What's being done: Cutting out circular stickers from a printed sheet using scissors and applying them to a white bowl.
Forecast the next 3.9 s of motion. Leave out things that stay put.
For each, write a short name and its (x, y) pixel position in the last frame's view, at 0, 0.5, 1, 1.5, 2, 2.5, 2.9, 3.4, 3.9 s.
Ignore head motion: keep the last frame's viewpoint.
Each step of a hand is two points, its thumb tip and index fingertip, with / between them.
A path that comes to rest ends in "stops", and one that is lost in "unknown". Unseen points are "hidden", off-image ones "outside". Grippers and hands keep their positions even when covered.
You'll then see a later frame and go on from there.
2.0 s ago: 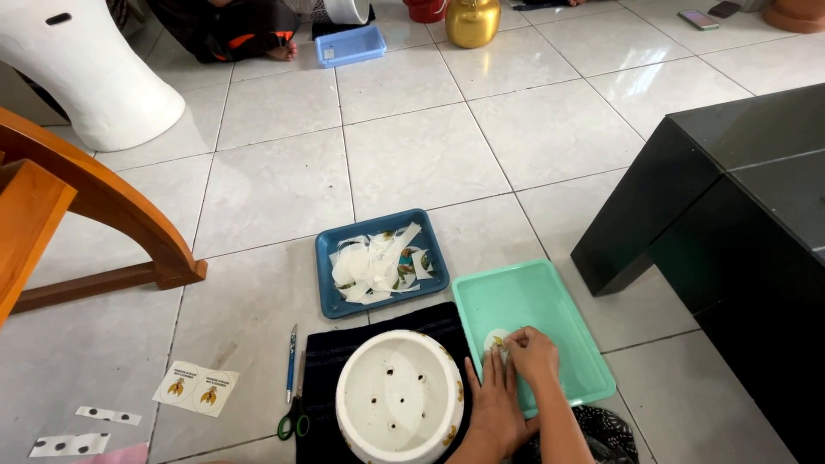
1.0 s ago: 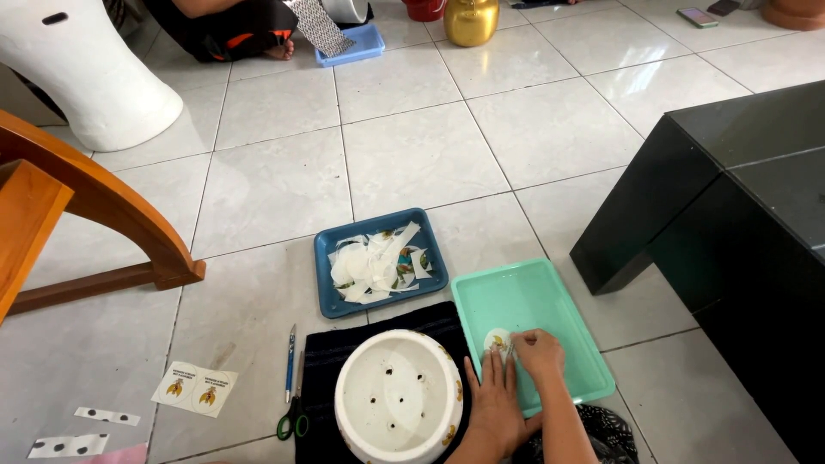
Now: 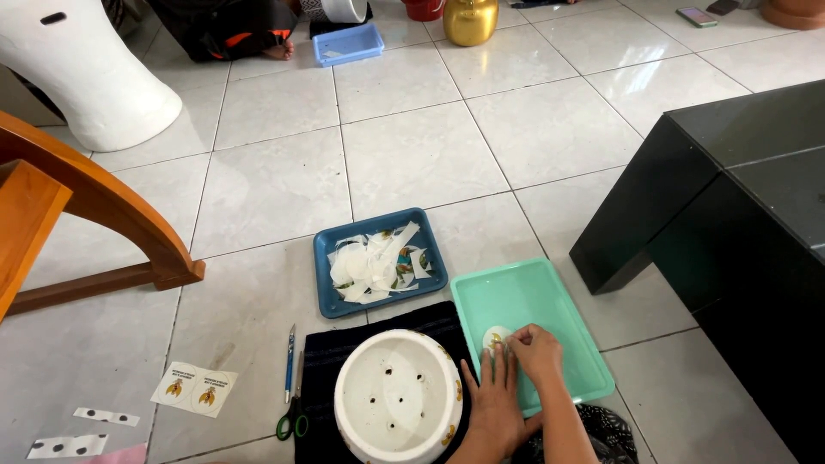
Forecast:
right hand: (510, 338)/(514, 344) (512, 336)/(513, 341) (513, 327)/(515, 334) (514, 324)/(515, 333) (505, 320)/(509, 329) (506, 312)/(506, 314) (519, 324)/(516, 330) (527, 335)/(528, 346) (524, 341)/(527, 347)

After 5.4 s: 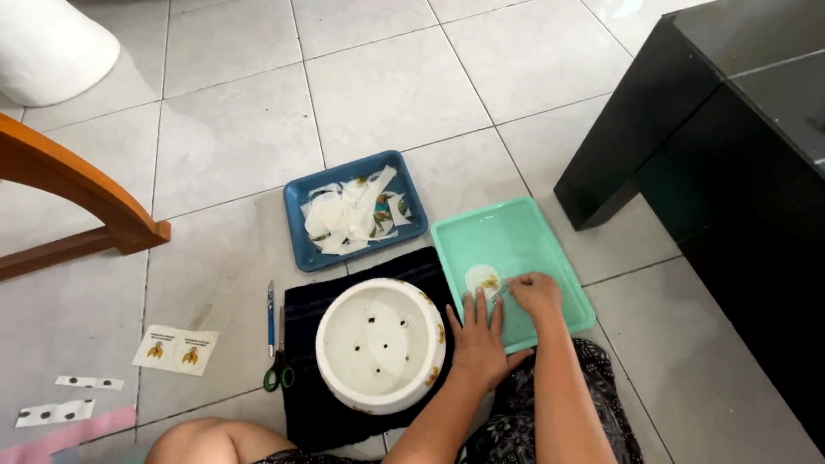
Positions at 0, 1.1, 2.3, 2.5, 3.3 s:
white ceramic bowl: (380, 345) (380, 345) (377, 329) (365, 335) (343, 340)
clear sticker with gold emblem: (491, 285) (496, 288) (500, 296) (494, 301) (361, 337)
left hand: (534, 349)/(499, 297) (527, 357)/(505, 305) (375, 361)/(362, 379) (329, 332)/(331, 359) (294, 336)/(301, 364)
right hand: (509, 280)/(512, 290) (512, 282)/(516, 287) (515, 295)/(516, 295) (505, 303)/(505, 303) (363, 344)/(376, 334)

